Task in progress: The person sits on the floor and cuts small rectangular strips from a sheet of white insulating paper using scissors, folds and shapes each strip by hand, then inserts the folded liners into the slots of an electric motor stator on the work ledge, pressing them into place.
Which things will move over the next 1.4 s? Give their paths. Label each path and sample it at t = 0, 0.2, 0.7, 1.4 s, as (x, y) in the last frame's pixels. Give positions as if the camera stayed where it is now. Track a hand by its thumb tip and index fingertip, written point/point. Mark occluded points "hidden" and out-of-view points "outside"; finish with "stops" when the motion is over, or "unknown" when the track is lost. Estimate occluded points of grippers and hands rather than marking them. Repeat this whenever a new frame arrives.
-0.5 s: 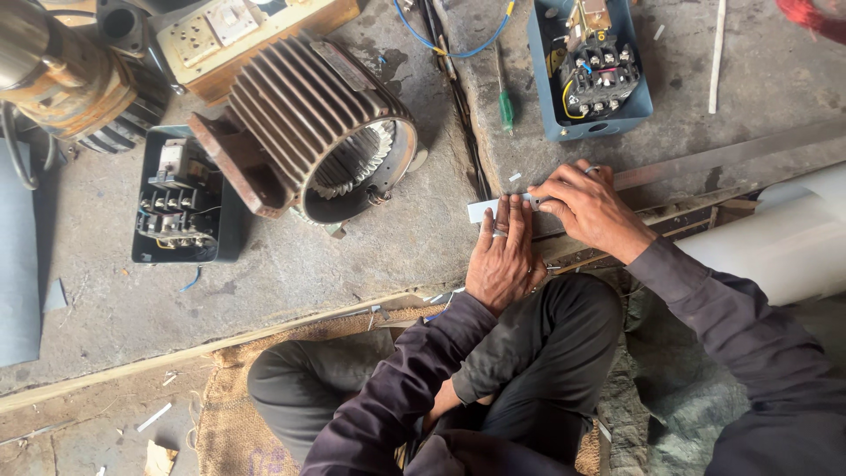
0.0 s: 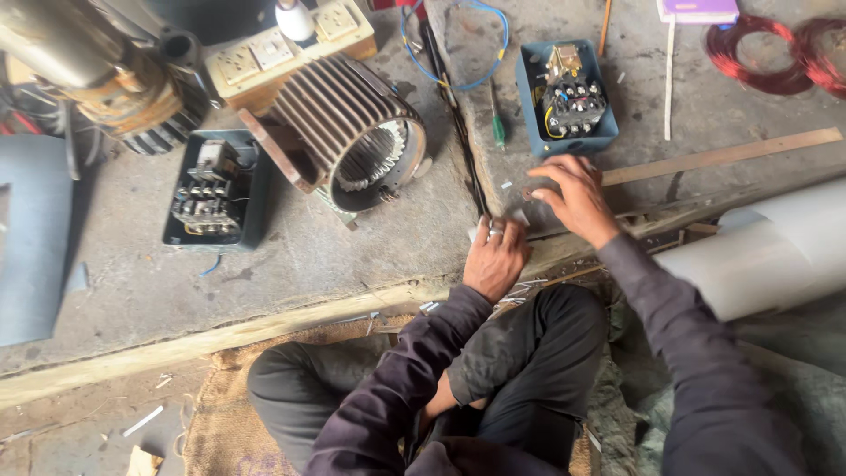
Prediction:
small white insulating paper strip: (494, 227) (512, 239) (472, 287) (409, 314)
left hand: (529, 243)/(522, 213) (505, 250)/(502, 243) (467, 289)/(461, 275) (412, 330)/(409, 303)
right hand: (528, 189)/(526, 168) (545, 215)/(545, 200) (484, 288)/(490, 282) (420, 327)/(414, 312)

